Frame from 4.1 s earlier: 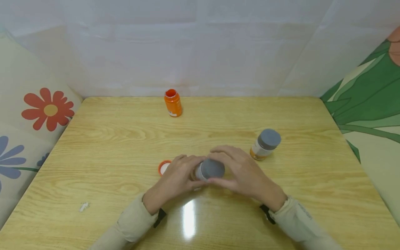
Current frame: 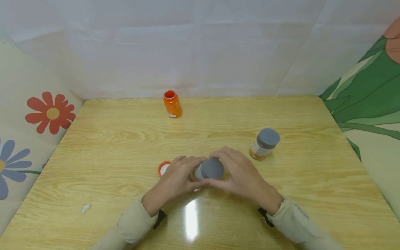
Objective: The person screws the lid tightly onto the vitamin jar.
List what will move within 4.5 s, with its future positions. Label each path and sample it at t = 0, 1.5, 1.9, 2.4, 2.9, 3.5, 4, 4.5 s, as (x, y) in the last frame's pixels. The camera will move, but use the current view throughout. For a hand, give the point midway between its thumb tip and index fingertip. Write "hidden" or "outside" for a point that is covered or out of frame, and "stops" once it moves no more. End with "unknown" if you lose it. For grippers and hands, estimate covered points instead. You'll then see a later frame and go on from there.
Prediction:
vitamin jar with gray lid: (209, 170) (207, 171) (208, 171) (207, 170) (205, 168) (209, 159) (216, 144) (228, 129)
left hand: (211, 174) (209, 174) (209, 175) (209, 174) (207, 171) (207, 166) (205, 162) (202, 161)
right hand: (208, 172) (209, 176) (208, 174) (207, 173) (206, 169) (209, 159) (217, 140) (232, 125)

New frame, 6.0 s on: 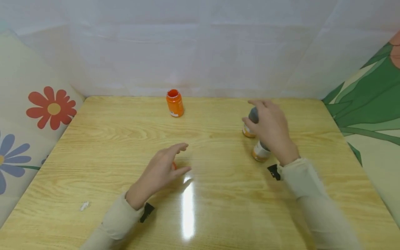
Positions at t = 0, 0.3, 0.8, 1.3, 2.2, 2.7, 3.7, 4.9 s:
orange vitamin bottle: (175, 104) (175, 104) (175, 104) (175, 104) (175, 104) (175, 104) (175, 103) (184, 110)
orange bottle cap: (173, 166) (173, 166) (173, 166) (173, 166) (173, 166) (173, 166) (162, 166) (163, 162)
left hand: (190, 158) (187, 158) (183, 157) (179, 157) (175, 159) (172, 162) stops
right hand: (249, 109) (236, 110) (211, 112) (197, 109) (182, 103) (177, 102) (174, 99) (183, 106)

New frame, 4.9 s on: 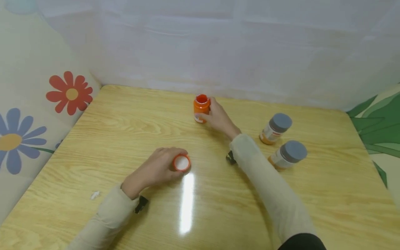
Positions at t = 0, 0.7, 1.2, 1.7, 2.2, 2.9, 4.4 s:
orange vitamin bottle: (202, 109) (212, 120) (220, 128) (225, 133) (229, 140) (234, 146) (238, 170)
orange bottle cap: (182, 163) (184, 162) (188, 163) (191, 163) (193, 164) (194, 165) (203, 164)
left hand: (186, 165) (188, 164) (192, 166) (192, 165) (195, 166) (197, 167) (206, 166)
right hand: (201, 105) (211, 116) (219, 125) (225, 131) (228, 138) (232, 145) (235, 173)

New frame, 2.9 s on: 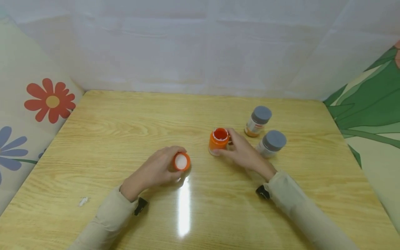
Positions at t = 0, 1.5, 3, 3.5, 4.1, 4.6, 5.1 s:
orange vitamin bottle: (219, 141) (224, 163) (222, 170) stops
orange bottle cap: (182, 162) (189, 160) (197, 164) (202, 164) (202, 164) (205, 167) (203, 167)
left hand: (185, 164) (193, 162) (200, 168) (203, 168) (206, 167) (211, 170) (211, 170)
right hand: (217, 140) (221, 166) (220, 173) (219, 174) (217, 174) (215, 174) (213, 174)

